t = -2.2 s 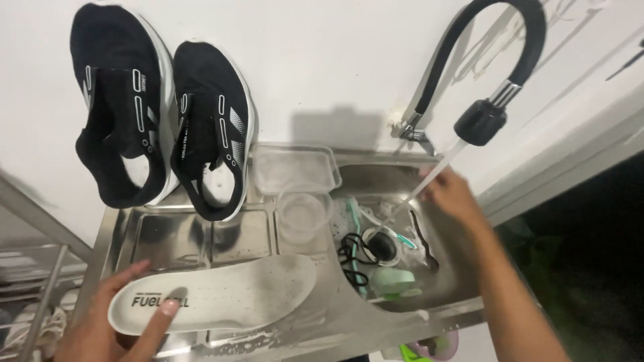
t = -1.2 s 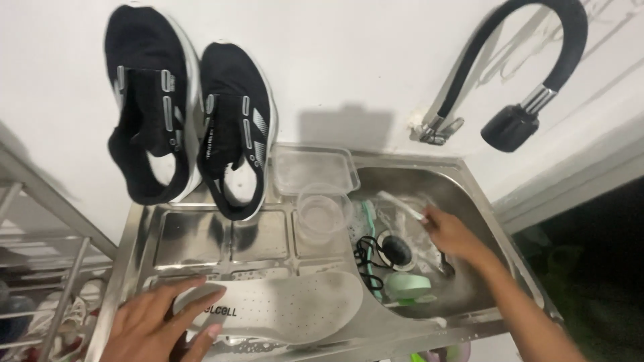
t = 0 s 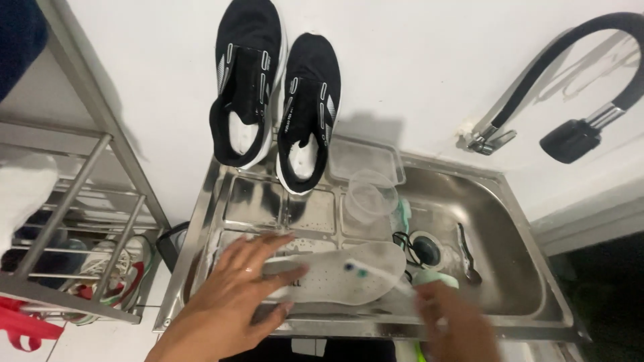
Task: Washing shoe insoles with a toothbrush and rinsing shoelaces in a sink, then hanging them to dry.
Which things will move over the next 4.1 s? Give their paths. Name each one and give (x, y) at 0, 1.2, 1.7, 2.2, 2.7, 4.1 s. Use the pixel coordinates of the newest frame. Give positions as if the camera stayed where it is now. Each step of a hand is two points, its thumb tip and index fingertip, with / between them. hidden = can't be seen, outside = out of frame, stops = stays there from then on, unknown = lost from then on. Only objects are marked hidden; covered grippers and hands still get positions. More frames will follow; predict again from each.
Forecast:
white FuelCell insole: (320, 275) (331, 280) (331, 285) (333, 286) (336, 286) (339, 279)
white and teal toothbrush: (390, 279) (387, 285) (373, 268) (421, 270) (416, 309) (401, 301)
left hand: (290, 307)/(310, 275) (306, 322)/(322, 297) (299, 318)/(318, 297) (303, 319)/(320, 297) (304, 320)/(322, 300) (347, 336)/(343, 295)
right hand: (421, 305)/(415, 295) (411, 303)/(406, 292) (392, 282)/(392, 279) (445, 281)/(438, 279) (438, 311)/(433, 315) (424, 307)/(420, 309)

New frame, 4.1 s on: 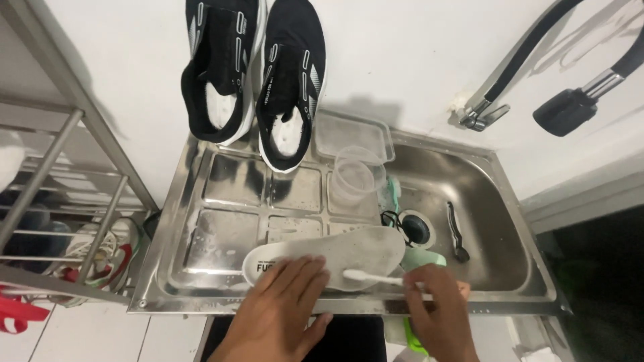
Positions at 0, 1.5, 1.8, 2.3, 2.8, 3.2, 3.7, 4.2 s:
white and teal toothbrush: (387, 280) (381, 172) (375, 212) (324, 242) (317, 232) (324, 243) (314, 263) (334, 282)
left hand: (331, 315)/(328, 275) (343, 323)/(328, 266) (344, 321)/(329, 269) (339, 337)/(336, 282) (341, 340)/(336, 284) (342, 340)/(331, 291) (277, 283)/(276, 228) (276, 291)/(275, 242)
right hand: (411, 286)/(407, 287) (400, 171)/(401, 180) (399, 219)/(399, 216) (356, 250)/(349, 251) (351, 245)/(341, 238) (345, 252)/(339, 254) (341, 272)/(327, 260) (338, 294)/(322, 275)

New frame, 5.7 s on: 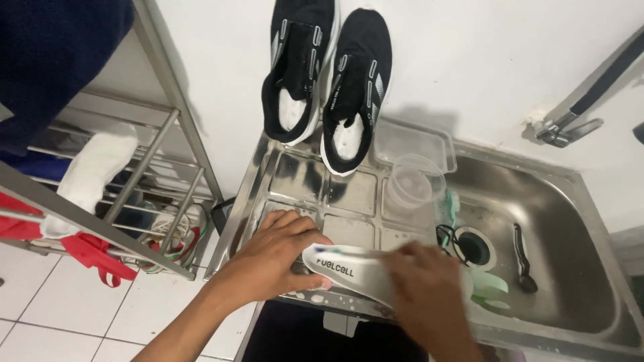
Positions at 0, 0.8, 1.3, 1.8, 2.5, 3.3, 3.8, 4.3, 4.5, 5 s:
white FuelCell insole: (374, 274) (383, 264) (385, 263) (386, 265) (384, 262) (387, 270) (386, 268) (369, 265) (361, 261) (366, 260)
white and teal toothbrush: (362, 252) (457, 201) (460, 202) (387, 278) (372, 282) (426, 281) (400, 289) (473, 286) (429, 293) (439, 295)
left hand: (328, 288)/(331, 249) (331, 282)/(329, 240) (335, 285)/(336, 239) (333, 286)/(335, 242) (333, 285)/(333, 238) (333, 289)/(336, 242) (334, 290)/(338, 242) (318, 287)/(321, 243) (314, 263)/(330, 231) (337, 274)/(356, 255)
right hand: (393, 271)/(376, 257) (487, 221)/(490, 229) (494, 215)/(499, 234) (414, 293)/(412, 296) (399, 297)/(398, 296) (452, 301)/(449, 307) (415, 321)/(399, 311) (487, 319)/(483, 324) (445, 320)/(447, 319) (460, 330)/(455, 321)

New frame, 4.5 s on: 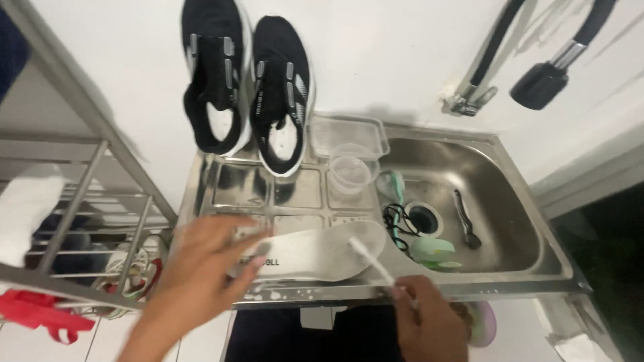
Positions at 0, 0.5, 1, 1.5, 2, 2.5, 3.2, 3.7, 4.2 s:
white FuelCell insole: (307, 253) (313, 250) (310, 251) (312, 250) (301, 245) (298, 241) (302, 244) stops
white and teal toothbrush: (380, 269) (382, 265) (388, 260) (351, 284) (369, 161) (381, 243) (398, 230) (360, 239) (380, 222)
left hand: (262, 265)/(273, 231) (290, 271)/(306, 249) (292, 272)/(306, 249) (293, 272)/(307, 250) (286, 269)/(300, 257) (298, 274)/(301, 258) (299, 280)/(304, 263) stops
right hand: (397, 290)/(399, 289) (413, 296)/(407, 289) (421, 293)/(421, 287) (393, 307)/(387, 296) (402, 163)/(406, 165) (418, 237)/(421, 244) (429, 229)/(436, 238) (396, 235)/(402, 242) (412, 223)/(417, 231)

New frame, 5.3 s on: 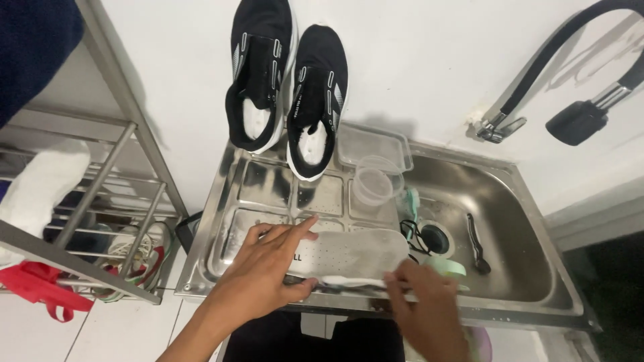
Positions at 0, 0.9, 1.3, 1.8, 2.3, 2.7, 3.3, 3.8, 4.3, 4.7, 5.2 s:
white FuelCell insole: (335, 255) (322, 250) (338, 252) (309, 220) (296, 228) (306, 226) stops
white and teal toothbrush: (366, 283) (420, 187) (427, 189) (454, 233) (464, 236) (469, 243) stops
black shoelaces: (412, 236) (412, 236) (412, 236) (412, 236) (412, 236) (408, 246) (506, 196) (391, 145) (458, 159) (483, 233) (462, 242)
left hand: (317, 286)/(316, 218) (290, 267)/(309, 230) (345, 269)/(356, 257) (328, 246)/(338, 238) (308, 263)/(321, 248) (461, 242)/(462, 244) (480, 231)/(473, 224) (460, 281)/(451, 279) (446, 212)/(450, 216) (477, 229)/(472, 228) (468, 225)/(450, 245)
right hand: (386, 276)/(392, 288) (447, 182)/(438, 190) (451, 190)/(444, 192) (475, 249)/(467, 248) (473, 247)/(477, 254) (404, 248)/(391, 232) (501, 188)/(501, 182) (392, 142)/(388, 138) (467, 162)/(459, 158) (481, 233)/(472, 208) (458, 231)/(442, 244)

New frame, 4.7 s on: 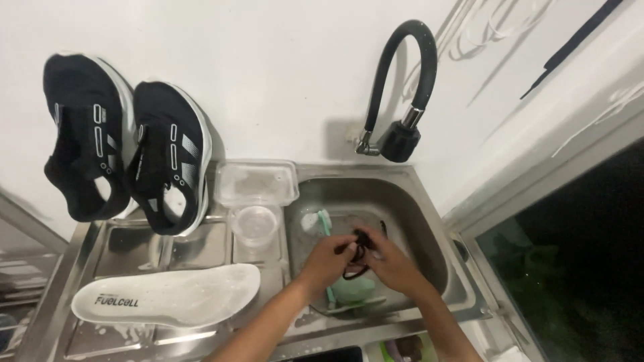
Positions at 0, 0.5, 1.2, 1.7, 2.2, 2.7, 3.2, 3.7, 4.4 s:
black shoelaces: (357, 253) (351, 262) (324, 292) (261, 318) (267, 305) (246, 319) hidden hidden (278, 324)
light green scrub brush: (355, 290) (355, 290) (355, 290) (355, 290) (352, 286) (279, 315) (279, 317) (285, 315) (337, 290)
left hand: (361, 247)/(362, 244) (352, 245)/(340, 268) (310, 297)/(321, 294) (227, 312)/(238, 286) (253, 353)/(260, 327) outside/(259, 325) outside/(263, 328) outside/(261, 332) (252, 330)/(289, 299)
right hand: (360, 252)/(351, 228) (358, 248)/(350, 261) (338, 285)/(337, 278) (274, 323)/(276, 316) (352, 286)/(355, 276) (274, 303)/(282, 308) (280, 298)/(290, 304) (291, 290)/(291, 294) (320, 289)/(323, 274)

